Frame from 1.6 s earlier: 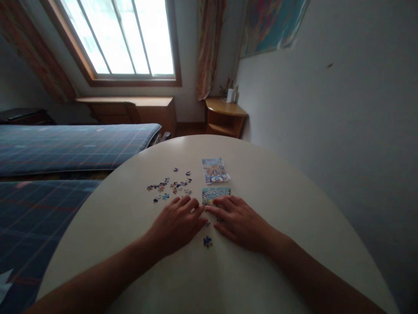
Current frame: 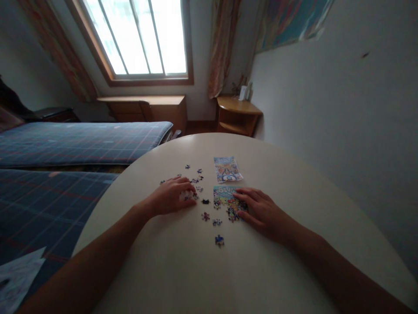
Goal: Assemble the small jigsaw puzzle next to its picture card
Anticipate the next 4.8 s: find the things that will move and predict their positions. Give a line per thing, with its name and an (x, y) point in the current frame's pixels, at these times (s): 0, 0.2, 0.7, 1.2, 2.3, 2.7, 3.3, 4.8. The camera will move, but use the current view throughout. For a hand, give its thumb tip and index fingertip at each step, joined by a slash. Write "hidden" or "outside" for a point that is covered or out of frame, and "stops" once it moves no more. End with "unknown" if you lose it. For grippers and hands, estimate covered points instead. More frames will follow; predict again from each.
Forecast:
multicolored jigsaw piece: (195, 197) (195, 197) (196, 197) (196, 197) (218, 206) (216, 198) (217, 202) (217, 204)
left hand: (194, 202)/(195, 195) (196, 200)/(195, 196) (197, 198)/(196, 196) (196, 199)/(196, 199) (223, 211)/(217, 196) (212, 201)/(216, 195) (206, 202)/(217, 197) (211, 209)/(217, 208)
right hand: (239, 211)/(232, 195) (238, 211)/(232, 195) (242, 207)/(236, 193) (242, 207)/(235, 194) (223, 218)/(221, 210) (228, 210)/(227, 202) (224, 210)/(222, 202) (220, 215)/(220, 212)

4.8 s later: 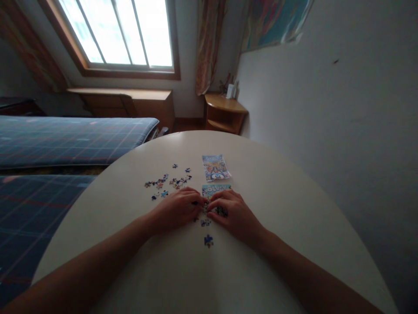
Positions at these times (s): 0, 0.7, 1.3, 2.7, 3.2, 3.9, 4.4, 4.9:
blue patterned jigsaw piece: (148, 184) (148, 184) (148, 184) (149, 184) (206, 205) (214, 211) stops
left hand: (200, 209)/(206, 207) (202, 212)/(207, 208) (199, 209)/(203, 209) (149, 185)/(149, 185) (203, 207)/(203, 207) (209, 215)/(210, 209) (209, 216)/(207, 213) (209, 215)/(208, 212)
right hand: (208, 214)/(209, 211) (209, 213)/(208, 210) (211, 216)/(208, 211) (221, 206)/(217, 200) (213, 216)/(210, 204) (214, 218)/(213, 210) stops

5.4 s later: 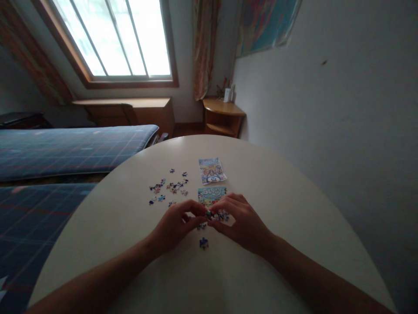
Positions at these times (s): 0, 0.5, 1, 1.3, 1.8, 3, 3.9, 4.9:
blue patterned jigsaw piece: (209, 215) (213, 218) (211, 219) (212, 224) (236, 220) (230, 217) stops
left hand: (205, 216)/(206, 214) (206, 218)/(212, 216) (205, 215)/(210, 215) (208, 217)/(209, 211) (214, 253)/(226, 227) stops
right hand: (209, 223)/(212, 214) (207, 227)/(218, 218) (209, 225)/(217, 221) (209, 230)/(208, 220) (236, 229)/(234, 217) (231, 222)/(230, 216) (232, 221)/(230, 216) (234, 213)/(233, 216)

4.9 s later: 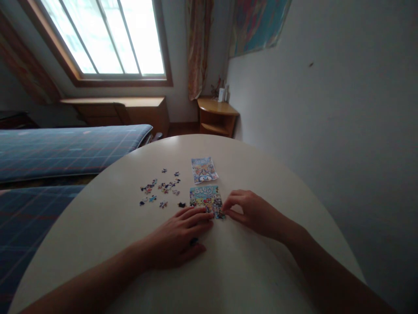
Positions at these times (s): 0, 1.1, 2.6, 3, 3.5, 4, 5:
black jigsaw piece: (182, 205) (182, 205) (182, 205) (180, 203) (174, 198) hidden hidden
pale jigsaw piece: (176, 193) (176, 193) (176, 193) (176, 193) (176, 193) (176, 195) (199, 213)
left hand: (203, 249)/(216, 227) (203, 245)/(216, 223) (168, 185)/(170, 179) (182, 203)/(180, 181) (175, 193)/(178, 190) (177, 193)/(176, 194) (197, 208)/(197, 208)
right hand: (225, 211)/(224, 214) (226, 216)/(226, 221) (220, 206)/(214, 195) (221, 204)/(214, 195) (221, 204)/(214, 195) (221, 205)/(215, 195) (203, 218)/(202, 213)

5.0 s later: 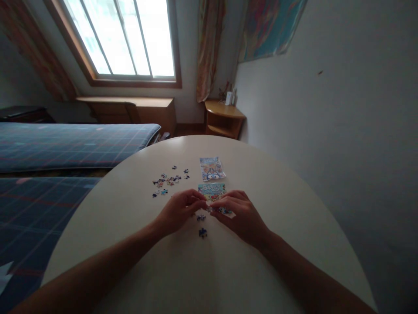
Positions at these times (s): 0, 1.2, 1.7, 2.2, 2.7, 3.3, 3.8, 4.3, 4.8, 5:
pale jigsaw piece: (208, 206) (213, 207) (231, 213) (224, 216) (224, 217) (225, 222) stops
left hand: (206, 202)/(205, 203) (207, 212)/(210, 208) (209, 228)/(221, 216) (208, 227)/(220, 216) (208, 229)/(222, 219) (209, 228)/(221, 221) (210, 228)/(222, 221) (203, 211)/(209, 206) (149, 179)/(146, 182) (154, 185)/(149, 187)
right hand: (211, 212)/(211, 207) (214, 214)/(216, 209) (232, 220)/(233, 215) (226, 222)/(225, 216) (227, 222)/(226, 217) (229, 226)/(230, 220) (231, 224)/(230, 221) (231, 224)/(230, 221) (230, 207)/(225, 199) (230, 206)/(225, 198)

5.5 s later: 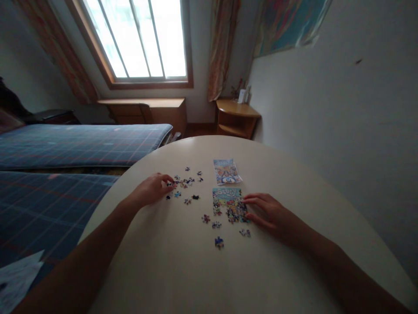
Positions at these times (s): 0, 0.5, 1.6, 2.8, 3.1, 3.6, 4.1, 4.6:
dark purple jigsaw piece: (174, 182) (176, 181) (214, 203) (228, 225) (228, 221) (225, 223) (227, 225) (229, 226)
left hand: (175, 186)/(173, 184) (177, 184)/(176, 182) (210, 201)/(212, 201) (225, 221)/(223, 217) (224, 222)/(223, 218) (226, 229)/(223, 225) (226, 229)/(225, 218) (224, 225)/(225, 223)
right hand: (248, 214)/(242, 204) (247, 214)/(241, 204) (233, 220)/(228, 210) (224, 236)/(225, 221) (226, 227)/(224, 220) (228, 224)/(221, 219) (227, 231)/(220, 221) (227, 231)/(233, 225)

